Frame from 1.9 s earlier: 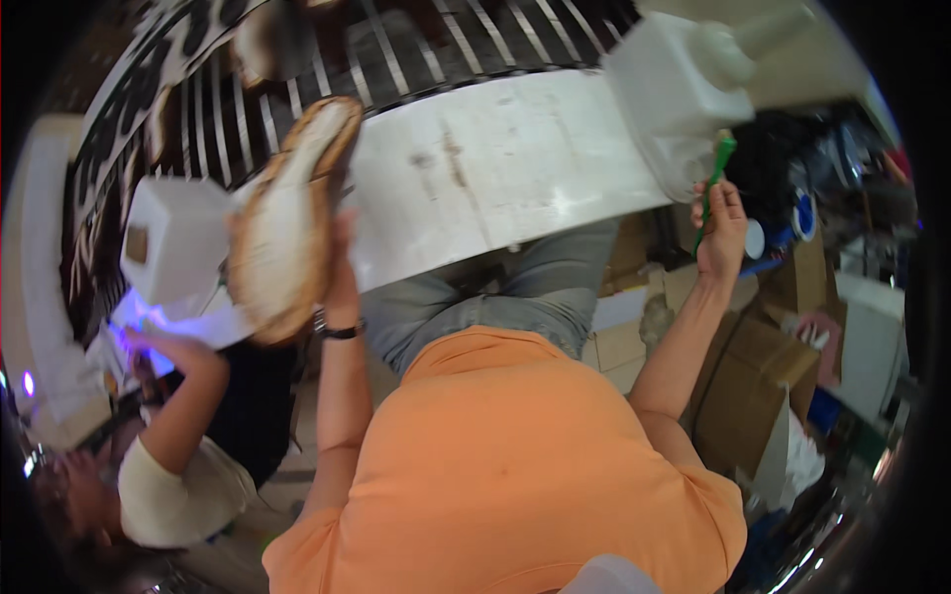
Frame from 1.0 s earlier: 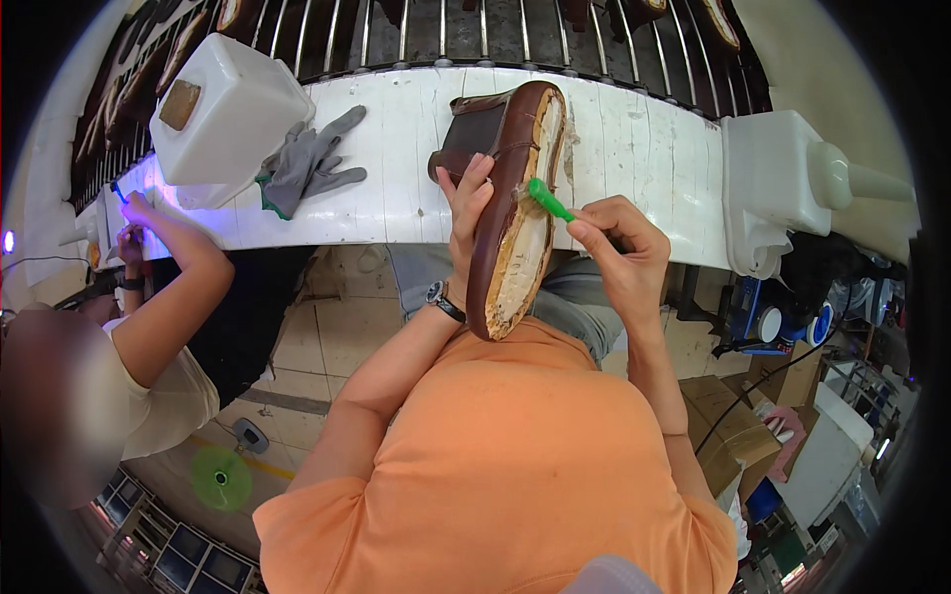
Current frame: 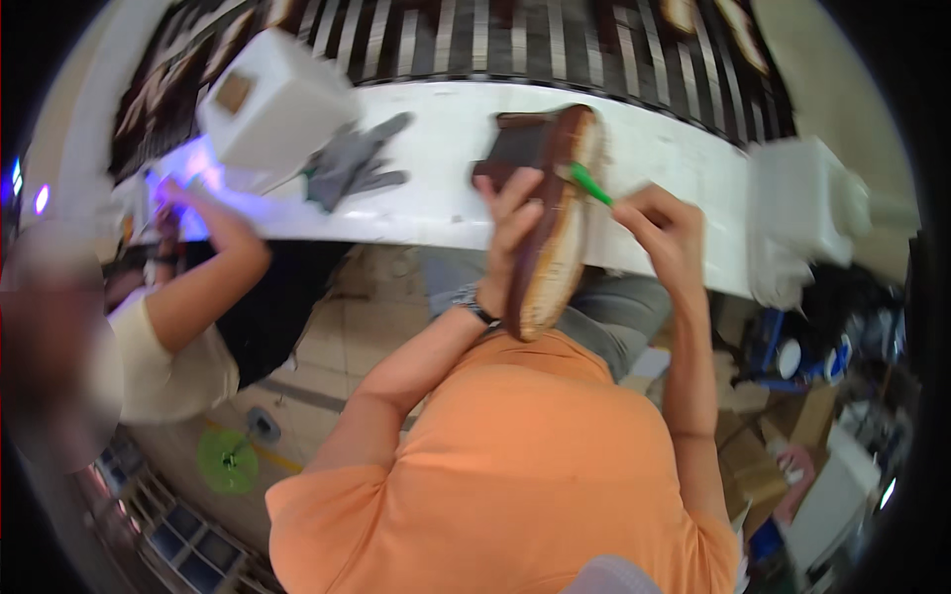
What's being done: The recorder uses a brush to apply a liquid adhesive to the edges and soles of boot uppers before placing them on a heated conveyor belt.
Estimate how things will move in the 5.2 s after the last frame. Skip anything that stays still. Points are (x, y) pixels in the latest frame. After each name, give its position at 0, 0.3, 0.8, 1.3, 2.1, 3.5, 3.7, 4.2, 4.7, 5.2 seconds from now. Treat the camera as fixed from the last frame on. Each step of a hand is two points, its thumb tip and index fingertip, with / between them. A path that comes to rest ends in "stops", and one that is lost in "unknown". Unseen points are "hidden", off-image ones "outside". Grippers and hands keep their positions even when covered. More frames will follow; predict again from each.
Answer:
green-handled brush: (591, 186) (574, 241) (569, 262) (587, 225) (589, 120) (772, 305) (774, 300) (678, 184) (677, 58) (676, 146)
brown leather boot upper: (547, 212) (536, 211) (530, 200) (544, 207) (559, 112) (460, 125) (474, 145) (593, 184) (611, 181) (600, 185)
left hand: (564, 242)/(549, 205) (568, 244)/(525, 197) (576, 230)/(512, 154) (566, 232)/(564, 144) (521, 172)/(572, 116) (403, 78)/(448, 67) (431, 88)/(496, 92) (537, 99)/(583, 118) (605, 152)/(595, 103) (571, 103)/(596, 101)
right hand: (613, 208)/(616, 212) (592, 254)/(598, 248) (590, 272)/(592, 272) (610, 247)/(623, 245) (634, 116)/(648, 102) (775, 312)/(766, 312) (765, 316)/(770, 318) (709, 194)/(715, 179) (705, 93)/(714, 91) (713, 168)/(724, 158)

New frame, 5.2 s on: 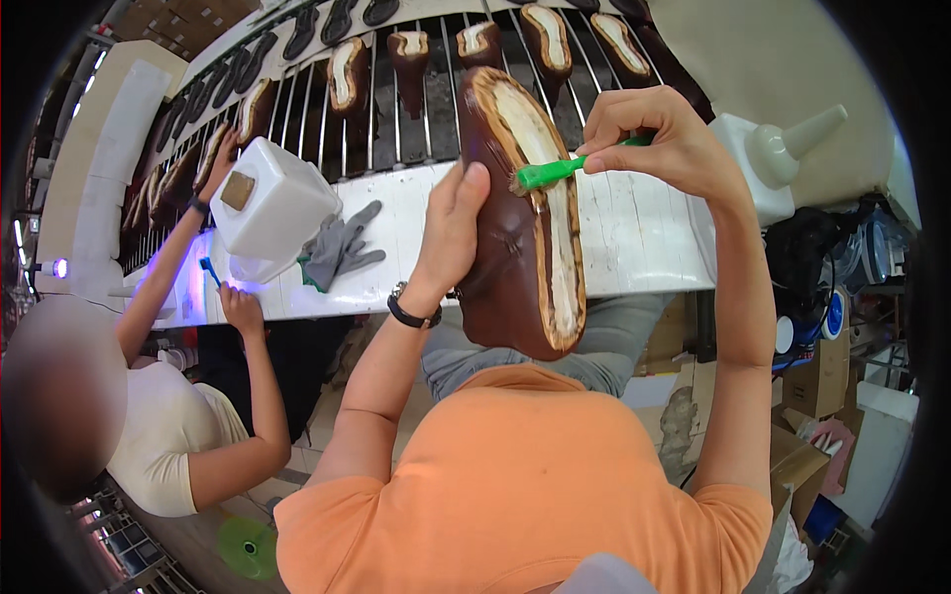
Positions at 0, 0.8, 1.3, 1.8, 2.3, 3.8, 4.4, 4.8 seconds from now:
green-handled brush: (562, 169) (582, 252) (579, 265) (571, 266) (544, 238) (518, 212) (666, 255) (660, 253)
brown leather boot upper: (520, 220) (504, 217) (524, 268) (530, 316) (529, 295) (473, 242) (460, 234) (410, 206)
left hand: (479, 164)/(507, 157) (462, 142)/(495, 154) (512, 174)/(545, 194) (580, 279)/(595, 294) (568, 262)/(590, 256) (439, 183)/(459, 188) (484, 311)/(441, 241) (426, 264)/(399, 245)
right hand: (594, 174)/(603, 163) (604, 247)/(611, 235) (595, 259)/(596, 241) (588, 264)/(586, 240) (568, 238)/(570, 223) (541, 218)/(549, 217) (669, 251)/(656, 257) (667, 252)/(653, 254)

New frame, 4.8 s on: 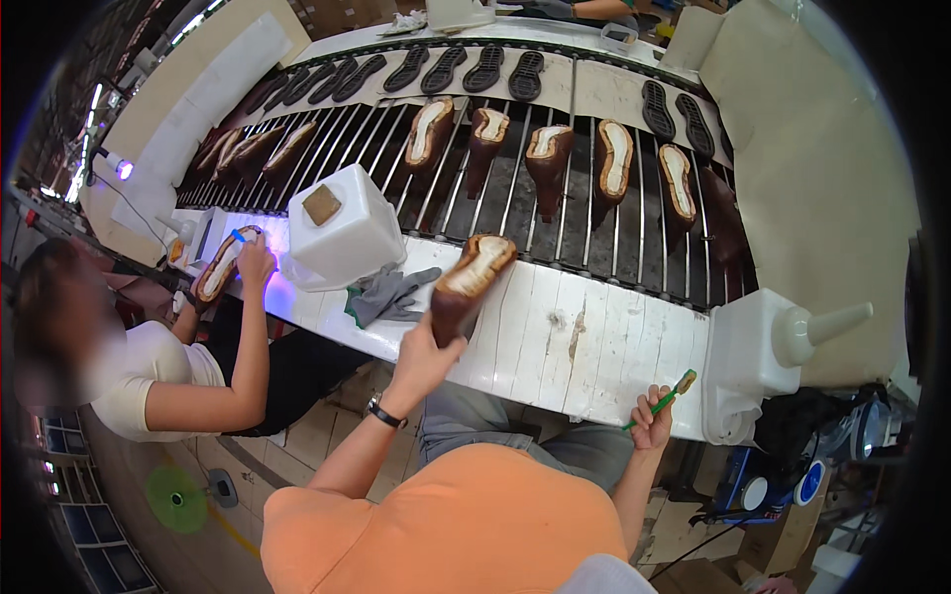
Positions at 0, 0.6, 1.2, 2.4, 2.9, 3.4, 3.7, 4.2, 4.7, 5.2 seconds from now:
green-handled brush: (667, 398) (671, 397) (672, 410) (528, 187) (589, 187) (555, 176) (567, 179) (516, 193) (515, 199) (533, 204)
brown leather boot upper: (468, 285) (414, 177) (361, 130) stops
left hand: (463, 343)/(446, 315) (335, 199)/(359, 195) (350, 154)/(345, 150) (475, 208)/(502, 214) (508, 191)/(543, 201) (480, 193)/(507, 194) (465, 192)/(492, 189) (464, 198)/(485, 192) (466, 202)/(486, 192) (470, 205)/(494, 195)
right hand: (673, 398)/(661, 397) (671, 399)/(661, 397) (676, 405)/(666, 406) (519, 211)/(532, 215) (555, 200)/(554, 206) (521, 192)/(521, 197) (531, 190)/(529, 197) (498, 212)/(503, 206) (512, 215)/(521, 207) (519, 221)/(525, 218)

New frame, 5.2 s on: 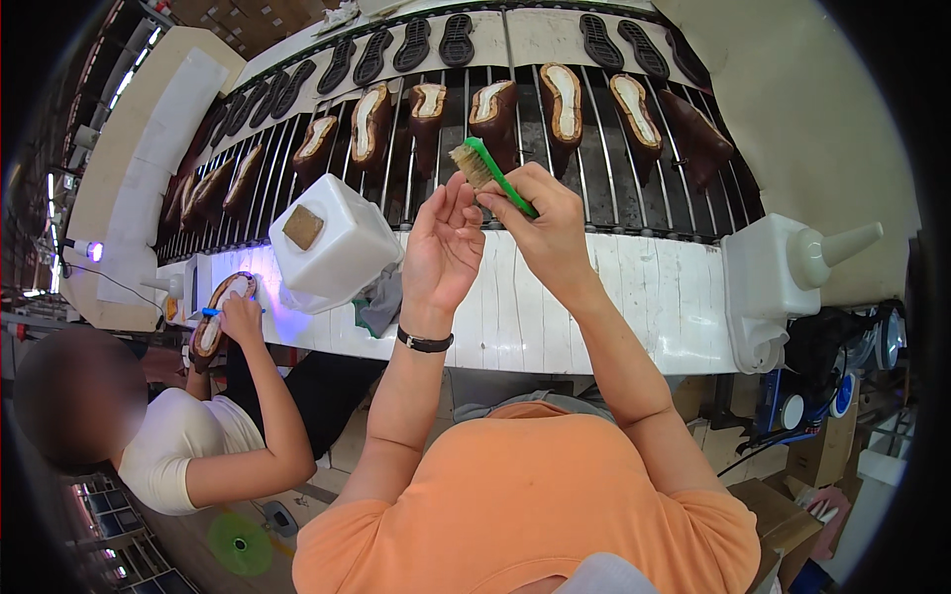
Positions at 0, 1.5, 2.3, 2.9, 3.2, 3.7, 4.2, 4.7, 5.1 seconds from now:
green-handled brush: (498, 177) (530, 174) (511, 190) (527, 196) (524, 199) (539, 188) (583, 183) (578, 189) (591, 180)
left hand: (435, 192)/(456, 175) (463, 199)/(478, 185) (471, 205)/(491, 193) (479, 206)/(494, 194) (485, 209)/(503, 199) (494, 208)/(508, 198) (497, 207)/(514, 199) (533, 218)/(524, 220) (545, 217)/(537, 225)
right hand: (487, 199)/(493, 193) (513, 206)/(515, 199) (521, 209)/(528, 205) (527, 212)/(532, 207) (535, 215)/(536, 206) (544, 212)/(554, 205) (560, 216)/(563, 210) (545, 229)/(546, 210) (557, 203)/(555, 212)

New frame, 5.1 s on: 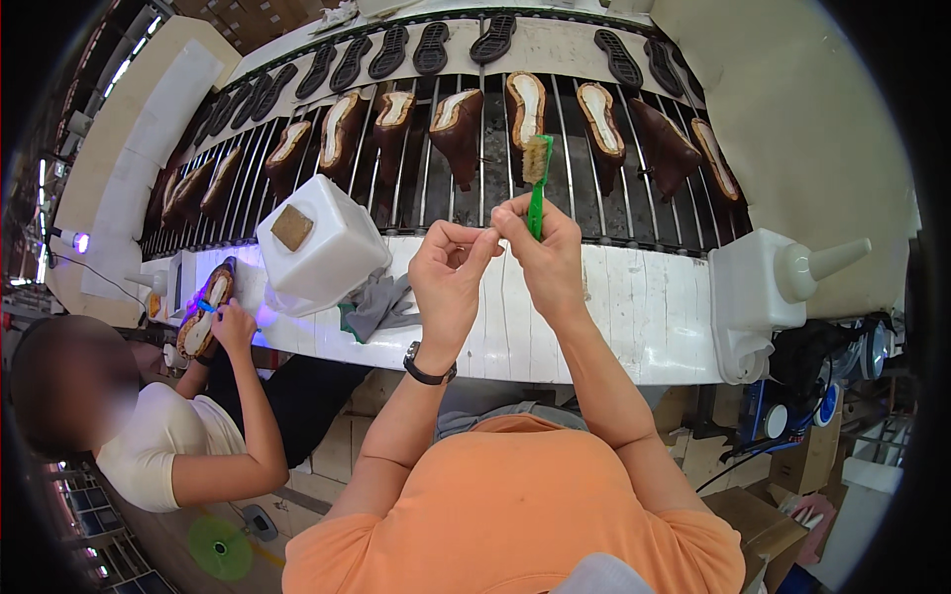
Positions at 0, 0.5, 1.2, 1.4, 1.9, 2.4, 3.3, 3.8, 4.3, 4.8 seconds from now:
green-handled brush: (538, 190) (549, 213) (706, 323) (703, 322) (780, 354) (772, 393) (731, 378) (735, 386) (608, 315) (519, 351)
brown leather boot upper: (392, 128) (392, 128) (392, 128) (373, 112) (331, 77) (480, 284) (492, 306) (476, 297) (479, 349) (484, 351)
left hand: (488, 229)/(480, 236) (510, 235)/(484, 240) (392, 132)/(349, 127) (380, 128)/(341, 122) (336, 85)/(300, 98) (446, 321)/(422, 289) (475, 264)/(459, 250) (462, 256)/(455, 245) (510, 355)/(477, 309) (519, 363)/(466, 334)
right hand: (501, 215)/(500, 223) (509, 228)/(513, 236) (709, 319)/(680, 331) (695, 319)/(673, 324) (774, 340)/(777, 337) (766, 382)/(759, 377) (732, 395)/(737, 395) (730, 400)/(732, 397) (623, 350)/(620, 335) (531, 370)/(533, 364)

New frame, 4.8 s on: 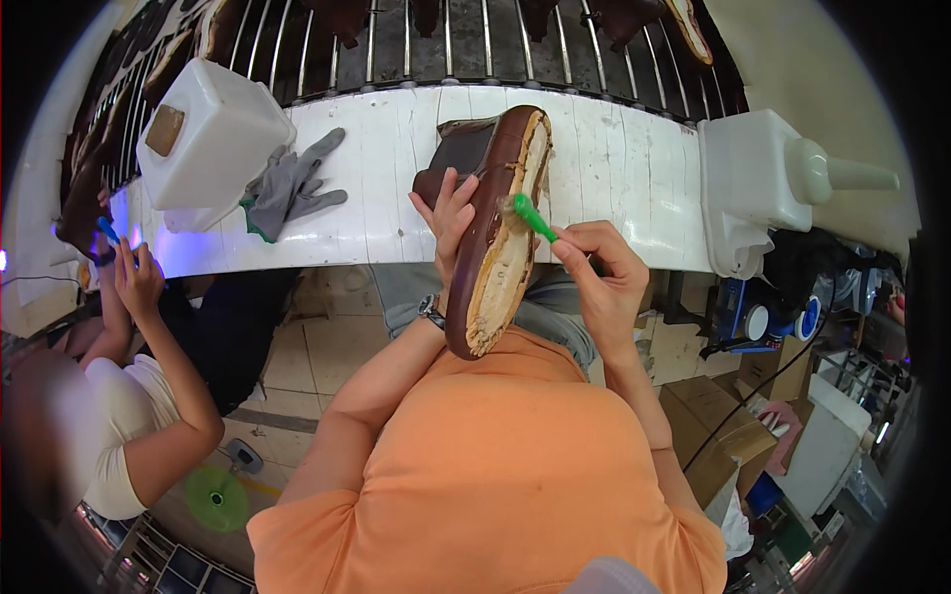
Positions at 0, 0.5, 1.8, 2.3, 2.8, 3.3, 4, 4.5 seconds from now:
green-handled brush: (538, 223) (558, 135) (551, 215) (540, 240) (539, 188) (570, 62) (746, 270) (735, 259)
brown leather boot upper: (490, 226) (493, 224) (486, 212) (496, 224) (501, 183) (507, 122) (428, 111) (418, 193)
left hand: (528, 239)/(466, 202) (527, 246)/(471, 219) (527, 217)/(479, 154) (532, 245)/(516, 164) (513, 257)/(524, 147) (473, 183)/(528, 126) (375, 75)/(409, 67) (381, 135)/(452, 149)
right hand: (555, 248)/(557, 240) (580, 162)/(585, 166) (571, 241)/(571, 236) (578, 265)/(580, 256) (584, 201)/(585, 178) (615, 68)/(624, 56) (743, 298)/(748, 299) (735, 283)/(735, 288)

